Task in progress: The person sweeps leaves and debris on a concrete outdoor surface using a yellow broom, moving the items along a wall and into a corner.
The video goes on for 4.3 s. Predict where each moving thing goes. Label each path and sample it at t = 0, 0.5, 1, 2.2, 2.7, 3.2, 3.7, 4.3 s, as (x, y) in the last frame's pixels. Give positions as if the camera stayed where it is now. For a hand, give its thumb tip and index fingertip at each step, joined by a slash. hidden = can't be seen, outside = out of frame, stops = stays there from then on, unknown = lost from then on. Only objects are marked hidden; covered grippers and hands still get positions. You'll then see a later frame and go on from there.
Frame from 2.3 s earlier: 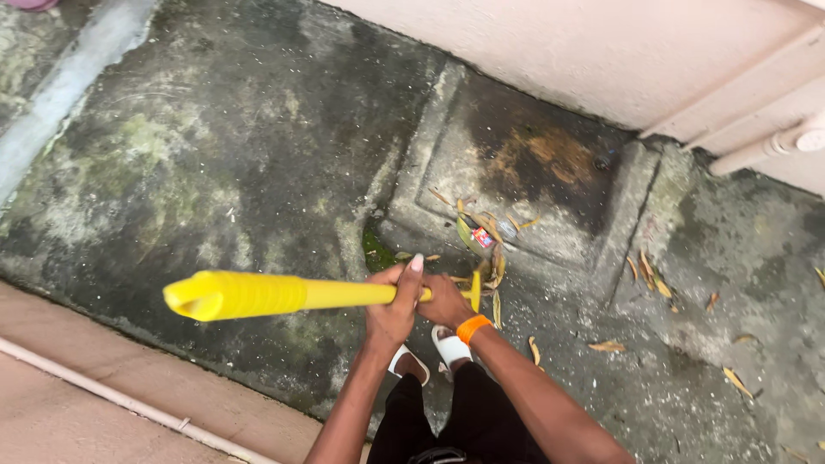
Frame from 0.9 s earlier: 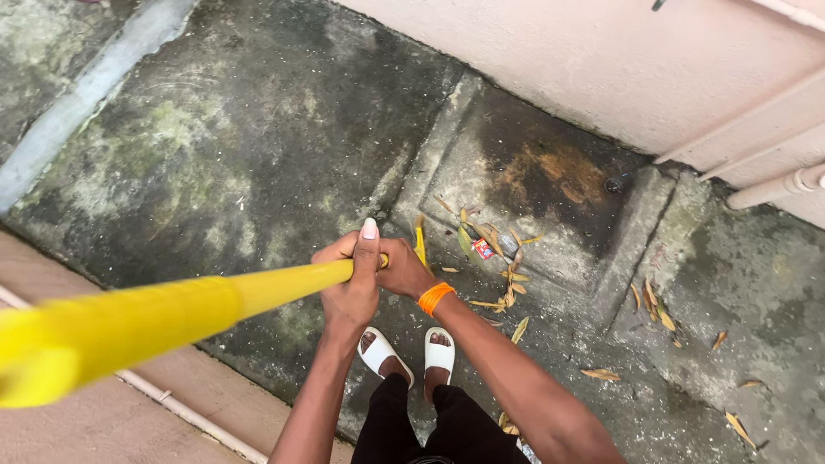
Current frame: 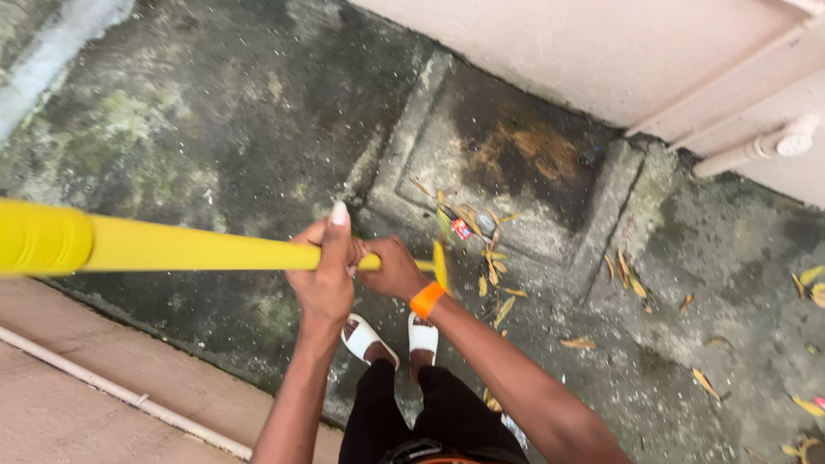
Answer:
yellow broom: (303, 256) (362, 312) (344, 345) (381, 368) (371, 299) (347, 308) (359, 295) (370, 291)
bunch of dry yellow-brown leaves: (469, 219) (469, 219) (469, 219) (469, 219) (469, 219) (469, 219) (469, 219) (497, 211)
left hand: (339, 220)/(346, 262) (393, 278)/(396, 312) (380, 307)/(386, 342) (420, 342)/(412, 361) (364, 283)/(365, 314) (374, 287)/(372, 300) (393, 278)/(381, 294) (410, 268)/(394, 283)
right hand: (359, 271)/(358, 262) (408, 309)/(411, 301) (376, 324)/(387, 316) (381, 318)/(399, 326) (369, 290)/(383, 295) (353, 269)/(369, 280) (373, 257)/(392, 274) (386, 256)/(399, 270)

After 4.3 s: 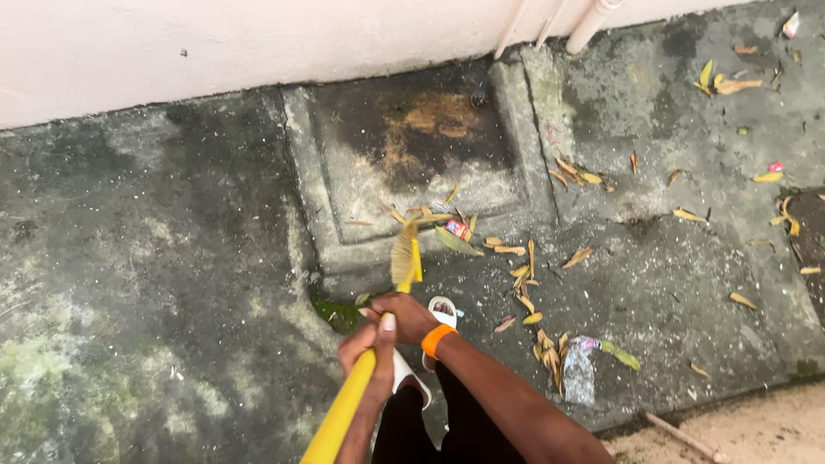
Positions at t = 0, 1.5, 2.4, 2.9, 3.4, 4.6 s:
yellow broom: (367, 361) (450, 333) (450, 301) (415, 276) (379, 235) (372, 213)
bunch of dry yellow-brown leaves: (432, 218) (570, 205) (570, 205) (524, 194) (507, 185) (507, 185)
left hand: (390, 319)/(384, 342) (492, 314)/(476, 343) (490, 278)/(476, 305) (444, 240)/(448, 261) (418, 208)/(403, 234) (397, 181)/(391, 203)
right hand: (362, 313)/(382, 316) (405, 300)/(432, 304) (403, 272)/(429, 275) (428, 265)/(434, 258) (338, 215)/(367, 222) (358, 205)/(375, 210)

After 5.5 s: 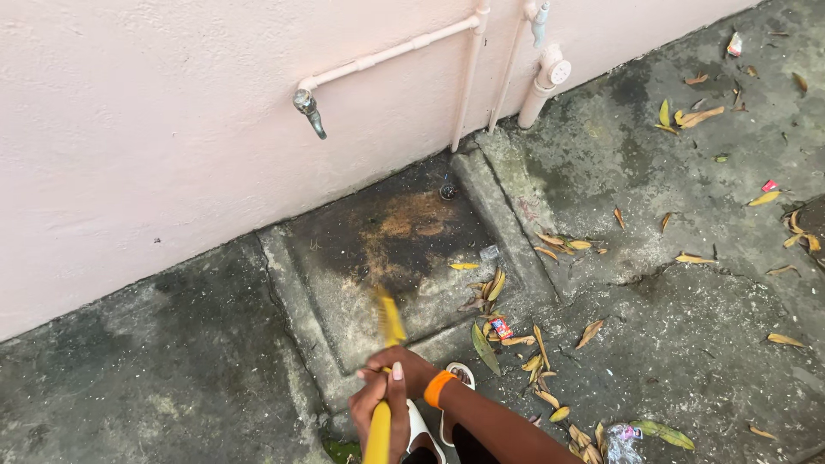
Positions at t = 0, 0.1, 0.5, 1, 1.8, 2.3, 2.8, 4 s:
yellow broom: (384, 393) (392, 397) (390, 363) (396, 356) (426, 351) (442, 368) (393, 338) (364, 318)
bunch of dry yellow-brown leaves: (490, 290) (490, 290) (490, 290) (490, 290) (490, 290) (523, 271) (534, 256) (534, 256)
left hand: (397, 370)/(396, 395) (405, 368)/(409, 390) (405, 334)/(417, 352) (427, 341)/(409, 374) (449, 347)/(438, 380) (461, 344)/(454, 373) (423, 305)/(411, 338) (384, 280)/(390, 311)
right hand: (364, 377)/(383, 375) (388, 378)/(398, 375) (404, 346)/(408, 338) (371, 332)/(396, 339) (403, 323)/(433, 333) (437, 333)/(458, 341) (390, 323)/(404, 317) (392, 312)/(396, 299)

